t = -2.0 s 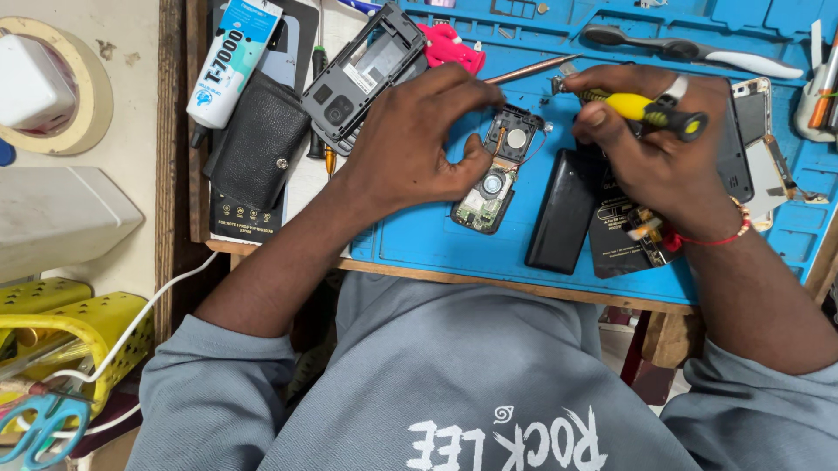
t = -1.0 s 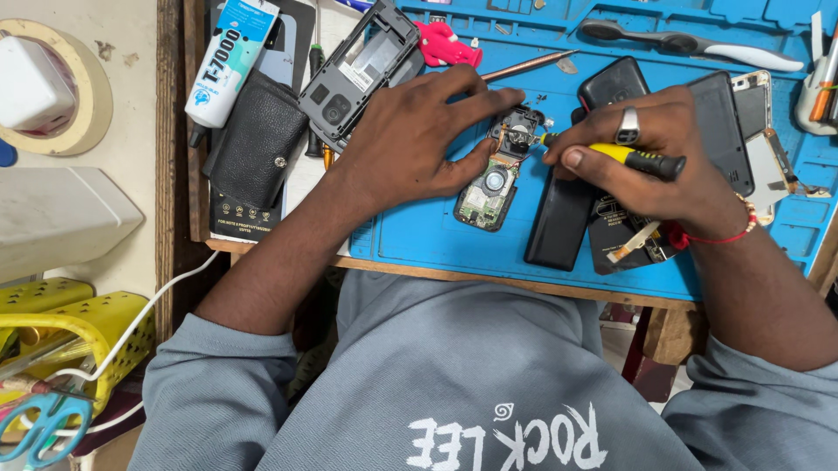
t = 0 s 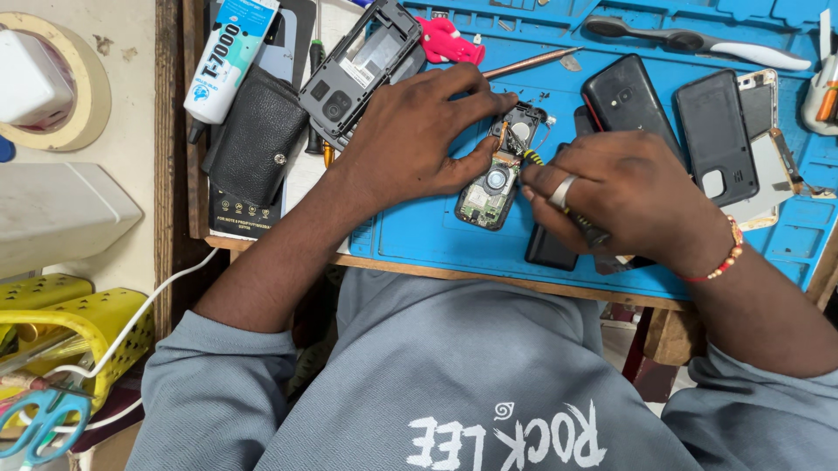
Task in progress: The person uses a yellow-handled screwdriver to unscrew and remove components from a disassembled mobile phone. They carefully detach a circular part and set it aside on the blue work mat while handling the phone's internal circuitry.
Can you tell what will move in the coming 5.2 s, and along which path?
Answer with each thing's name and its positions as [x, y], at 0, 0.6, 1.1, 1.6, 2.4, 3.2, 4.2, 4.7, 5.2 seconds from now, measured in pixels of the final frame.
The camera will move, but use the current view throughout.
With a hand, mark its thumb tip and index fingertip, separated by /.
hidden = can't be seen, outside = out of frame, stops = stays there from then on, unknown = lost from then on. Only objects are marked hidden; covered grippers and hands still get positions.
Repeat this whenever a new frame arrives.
yellow-handled screwdriver: [550, 181] [525, 177] [519, 182] [517, 183] [521, 179] [519, 179] [528, 176] [523, 180] [533, 172]
right hand: [538, 200]/[534, 183] [520, 220]/[519, 193] [523, 219]/[513, 196] [518, 217]/[510, 196] [515, 223]/[514, 196] [509, 217]/[506, 189] [520, 223]/[513, 186] [515, 213]/[513, 188] [525, 213]/[516, 182]

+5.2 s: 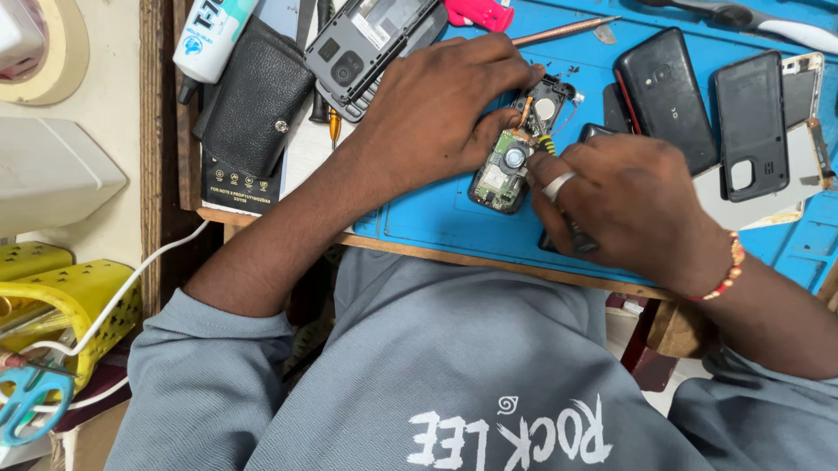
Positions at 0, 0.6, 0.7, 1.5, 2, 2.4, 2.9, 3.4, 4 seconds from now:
yellow-handled screwdriver: [551, 154] [540, 159] [540, 158] [535, 163] [696, 155] [682, 127] [618, 117] [615, 102] [621, 99]
left hand: [516, 115]/[532, 76] [517, 115]/[532, 77] [520, 114]/[530, 76] [510, 117]/[527, 75] [517, 122]/[530, 66] [514, 129]/[521, 77] [515, 126]/[527, 92] [517, 126]/[519, 94] [516, 121]/[519, 88]
right hand: [539, 197]/[533, 164] [526, 200]/[526, 168] [525, 200]/[525, 170] [521, 196]/[524, 173] [663, 136]/[675, 137] [646, 110]/[640, 102] [566, 126]/[592, 112] [574, 115]/[589, 106] [581, 112]/[588, 107]

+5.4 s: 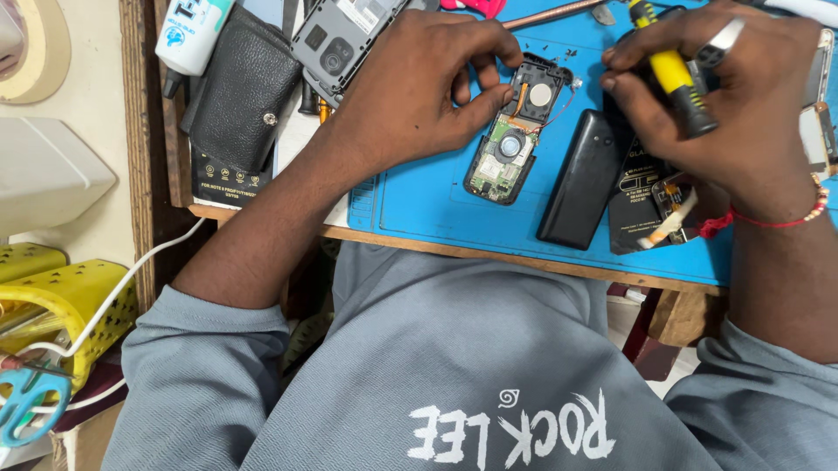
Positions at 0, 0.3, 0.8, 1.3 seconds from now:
yellow-handled screwdriver: [665, 62] [620, 77] [622, 78] [631, 81]
left hand: [500, 91]/[507, 64] [498, 90]/[505, 67] [503, 167]/[504, 119] [507, 171]/[501, 129]
right hand: [612, 81]/[630, 66] [588, 100]/[593, 83] [590, 99]/[597, 89] [591, 101]/[605, 92]

